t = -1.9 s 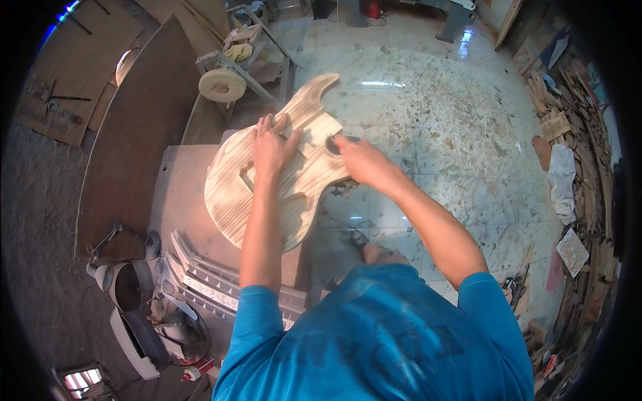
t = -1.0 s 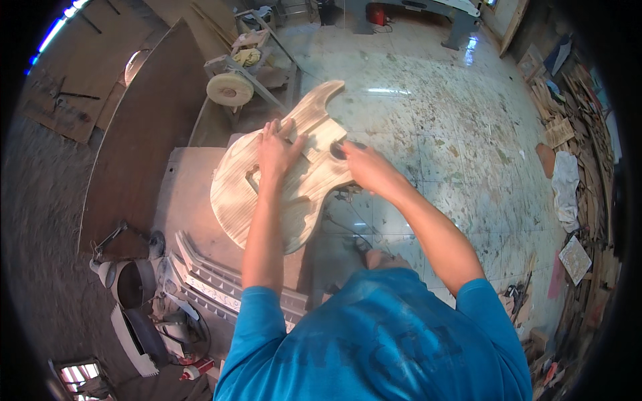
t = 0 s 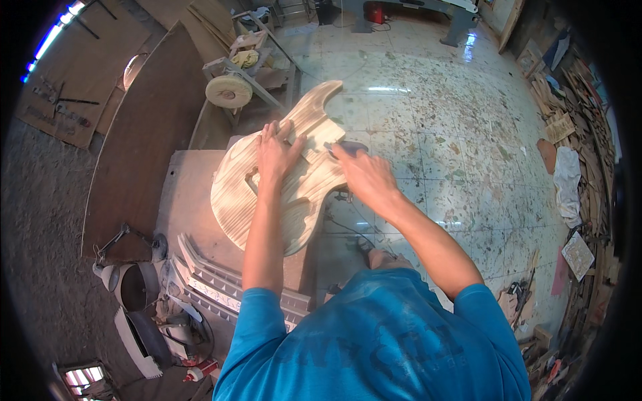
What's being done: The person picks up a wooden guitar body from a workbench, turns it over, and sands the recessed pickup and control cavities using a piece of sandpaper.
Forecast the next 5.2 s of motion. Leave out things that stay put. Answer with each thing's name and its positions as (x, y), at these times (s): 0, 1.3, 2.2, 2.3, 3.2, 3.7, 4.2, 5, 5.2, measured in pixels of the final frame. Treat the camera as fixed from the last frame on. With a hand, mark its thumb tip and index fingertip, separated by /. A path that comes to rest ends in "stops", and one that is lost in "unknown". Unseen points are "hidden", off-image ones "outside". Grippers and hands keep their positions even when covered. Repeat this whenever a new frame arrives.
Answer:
wooden guitar body: (278, 178) hidden (277, 177) (276, 177) (275, 178) (274, 179) (272, 187) stops
red utility knife: (339, 153) (347, 146) hidden hidden (358, 133) (370, 118) (361, 110) (342, 91) (343, 85)
right hand: (353, 162)/(341, 145) (348, 156)/(343, 142) (344, 150)/(339, 144) (344, 149)/(338, 143) (363, 135)/(359, 134) (366, 121)/(373, 124) (354, 114)/(360, 120) (326, 90)/(331, 95) (328, 88)/(330, 91)

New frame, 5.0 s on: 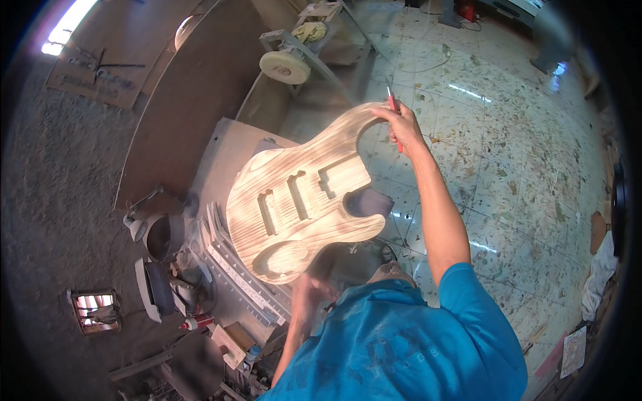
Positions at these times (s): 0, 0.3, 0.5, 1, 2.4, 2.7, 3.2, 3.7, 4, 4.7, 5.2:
wooden guitar body: (299, 196) (299, 195) (288, 202) (297, 172) (308, 189) (307, 189) (305, 189) (305, 189) (295, 198) stops
red utility knife: (395, 112) (397, 107) (413, 125) (451, 207) (441, 227) (442, 223) (440, 224) (449, 226) (437, 249) (379, 261) (376, 241)
left hand: (303, 274)/(327, 275) (277, 263)/(293, 248) (254, 268)/(263, 251) (237, 206)/(252, 192) (372, 249)/(371, 232) (366, 238)/(346, 211) (362, 239)/(352, 221) (285, 251)/(279, 247) (289, 266)/(294, 265) (301, 268)/(301, 269) (333, 180)/(332, 167)
right hand: (375, 108)/(383, 113) (376, 108)/(381, 109) (386, 128)/(391, 123) (424, 199)/(436, 189) (424, 217)/(434, 207) (424, 215)/(434, 205) (424, 216)/(433, 205) (431, 222)/(440, 214) (439, 248)/(431, 231) (374, 278)/(382, 253) (382, 258)/(376, 237)

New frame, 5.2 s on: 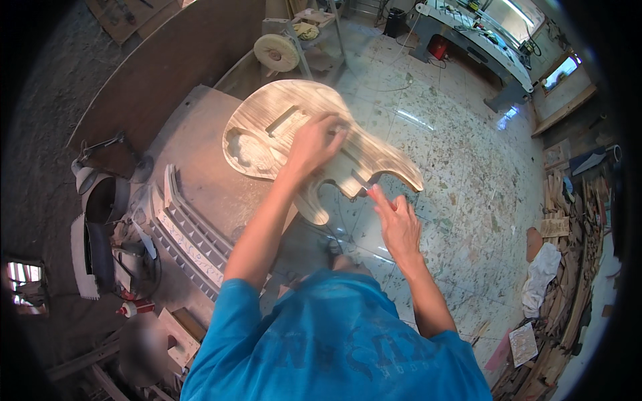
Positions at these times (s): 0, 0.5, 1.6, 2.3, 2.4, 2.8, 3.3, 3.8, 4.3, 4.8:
red utility knife: (373, 192) (373, 190) (375, 201) (390, 202) (381, 205) (366, 201) (365, 197) (367, 193) (366, 197) (368, 198)
left hand: (346, 130)/(342, 122) (360, 136)/(359, 126) (299, 125)/(307, 116) (350, 219)/(348, 210) (327, 200)/(320, 190) (300, 186)/(285, 186) stops
right hand: (377, 210)/(375, 187) (379, 206)/(376, 182) (376, 213)/(379, 192) (394, 213)/(390, 203) (389, 211)/(383, 202) (377, 202)/(370, 193) stops

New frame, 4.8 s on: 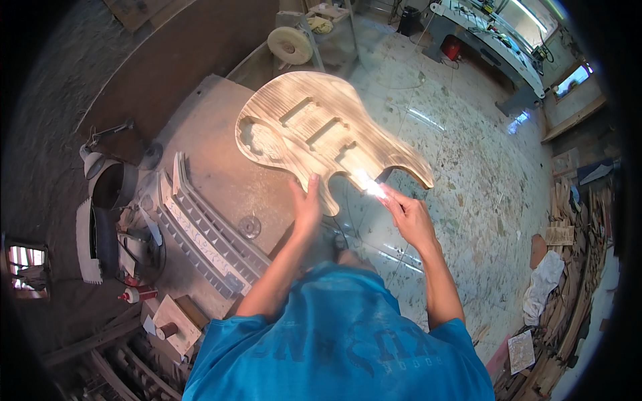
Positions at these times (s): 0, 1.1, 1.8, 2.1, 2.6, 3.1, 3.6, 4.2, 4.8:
red utility knife: (379, 192) (383, 190) (376, 202) (378, 198) (425, 204) (431, 199) (455, 181) (440, 160) (439, 160)
left hand: (311, 175)/(296, 175) (310, 174)/(295, 172) (312, 174)/(296, 175) (312, 173)/(296, 171) (341, 189)/(351, 194) (361, 190)/(355, 204) (353, 196)/(350, 213) (346, 196)/(347, 215) (300, 174)/(295, 172)
right hand: (389, 197)/(383, 188) (392, 199)/(388, 186) (387, 209)/(381, 197) (387, 204)/(383, 192) (435, 209)/(426, 199) (441, 204)/(431, 196) (456, 188)/(449, 183) (425, 174)/(428, 175) (424, 179)/(430, 179)

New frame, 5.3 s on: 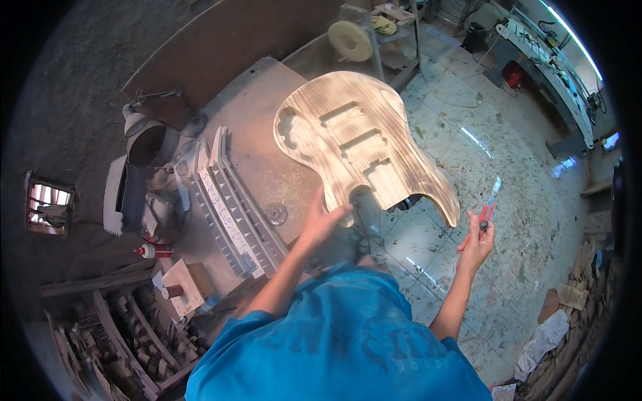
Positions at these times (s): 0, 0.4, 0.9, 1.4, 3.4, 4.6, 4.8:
wooden guitar body: (357, 143) (361, 140) (361, 140) (361, 140) (352, 158) (368, 146) (368, 143)
red utility knife: (487, 212) (421, 266) (306, 204) (308, 209) stops
left hand: (350, 207)/(334, 181) (328, 245)/(325, 228) (281, 240)/(283, 234) (293, 243)/(292, 239) (392, 116)/(413, 76) (322, 113)/(296, 100) (288, 138)/(276, 140)
right hand: (476, 214)/(477, 215) (420, 255)/(419, 259) (306, 215)/(310, 212) (361, 230)/(361, 225) (476, 240)/(471, 224) (420, 244)/(412, 223) (422, 246)/(414, 224)

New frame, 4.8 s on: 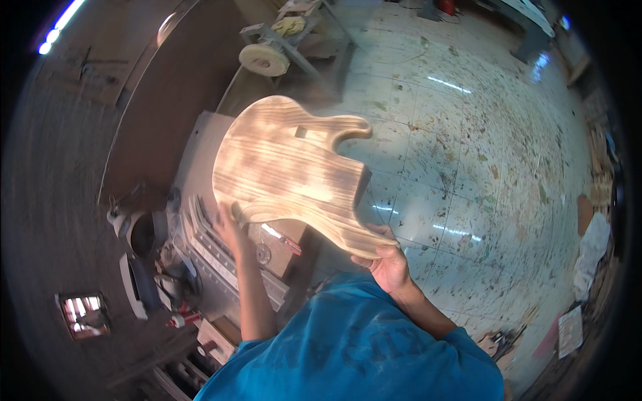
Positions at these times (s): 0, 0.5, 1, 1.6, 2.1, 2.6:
shiny rectangular metal plate: (254, 306) (254, 306) (254, 306) (251, 307) (241, 290) (272, 261)
left hand: (222, 200)/(221, 202) (244, 208)/(246, 203) (275, 307)/(253, 298) (260, 299)/(254, 301) (242, 288)/(246, 288) (275, 272)/(277, 270)
right hand: (379, 247)/(367, 225) (392, 237)/(371, 219) (416, 241)/(405, 245) (400, 281)/(398, 278) (446, 268)/(444, 264) (442, 132)/(436, 133)

